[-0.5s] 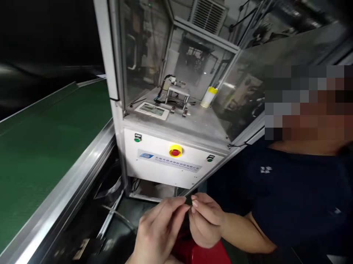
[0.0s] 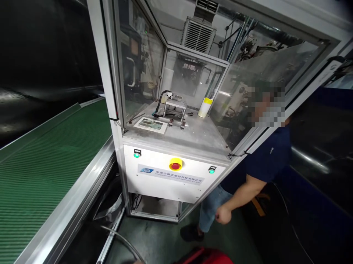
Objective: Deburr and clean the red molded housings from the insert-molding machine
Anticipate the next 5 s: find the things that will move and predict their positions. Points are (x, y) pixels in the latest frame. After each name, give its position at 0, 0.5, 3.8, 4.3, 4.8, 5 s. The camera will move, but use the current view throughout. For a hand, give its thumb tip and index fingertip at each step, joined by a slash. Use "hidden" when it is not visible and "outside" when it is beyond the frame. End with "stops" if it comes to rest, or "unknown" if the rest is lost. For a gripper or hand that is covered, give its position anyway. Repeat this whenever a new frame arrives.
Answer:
orange air blow gun with hose: hidden outside hidden hidden (150, 227) (125, 227)

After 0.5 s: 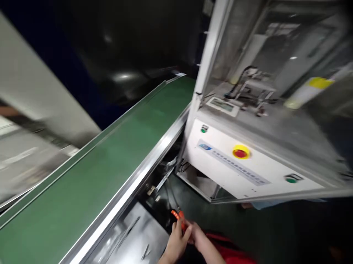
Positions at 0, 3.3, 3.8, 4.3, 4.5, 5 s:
orange air blow gun with hose: (181, 220) hidden hidden (193, 185) (177, 175) (175, 179)
left hand: (190, 227)/(186, 221) (160, 144)/(161, 144) (155, 165)/(154, 162) (187, 206)/(190, 202) (191, 262)/(192, 248) outside

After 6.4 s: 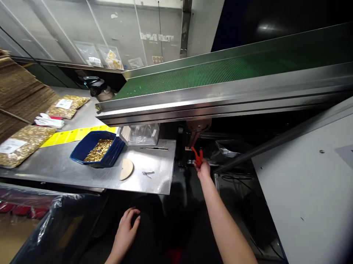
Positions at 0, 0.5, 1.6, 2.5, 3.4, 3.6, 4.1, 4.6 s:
orange air blow gun with hose: (199, 158) (255, 138) (280, 123) (191, 158) (186, 154) (185, 155) (185, 155) (189, 161)
right hand: (201, 155)/(198, 156) (255, 135)/(254, 135) (273, 120)/(281, 121) (188, 153)/(188, 155) (183, 153)/(182, 154) (184, 152)/(182, 153) (185, 152)/(183, 154) (189, 156)/(188, 158)

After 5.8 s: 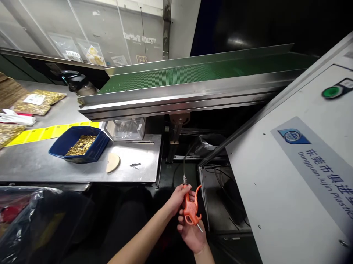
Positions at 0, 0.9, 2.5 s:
orange air blow gun with hose: (191, 208) (196, 202) (187, 174)
left hand: (192, 184)/(192, 189) (196, 176)/(197, 176) (190, 167)/(183, 170)
right hand: (195, 216)/(186, 210) (197, 148)/(188, 153) (187, 146)/(186, 152)

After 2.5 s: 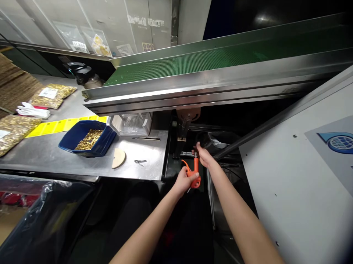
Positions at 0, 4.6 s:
orange air blow gun with hose: (194, 175) (182, 145)
left hand: (198, 167)/(190, 169) (76, 135)/(83, 141)

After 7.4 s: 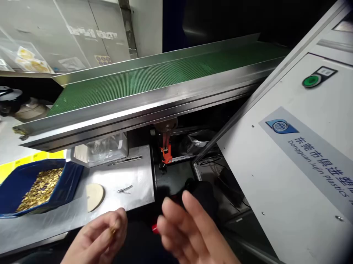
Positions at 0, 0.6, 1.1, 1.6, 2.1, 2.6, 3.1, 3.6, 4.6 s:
orange air blow gun with hose: (167, 155) (167, 155) (167, 155) (167, 155) (167, 155) (173, 159) (194, 167) (189, 161) (194, 170)
small brass insert: (114, 231) (155, 257) (149, 236) (136, 208) (51, 179) hidden hidden hidden hidden
left hand: (117, 222)/(115, 232) (160, 256)/(160, 262) (151, 237)/(152, 237) (134, 208)/(136, 210) (52, 178)/(51, 178) (161, 170)/(170, 161) (189, 161)/(191, 158) (185, 152)/(185, 153) (190, 160)/(190, 161)

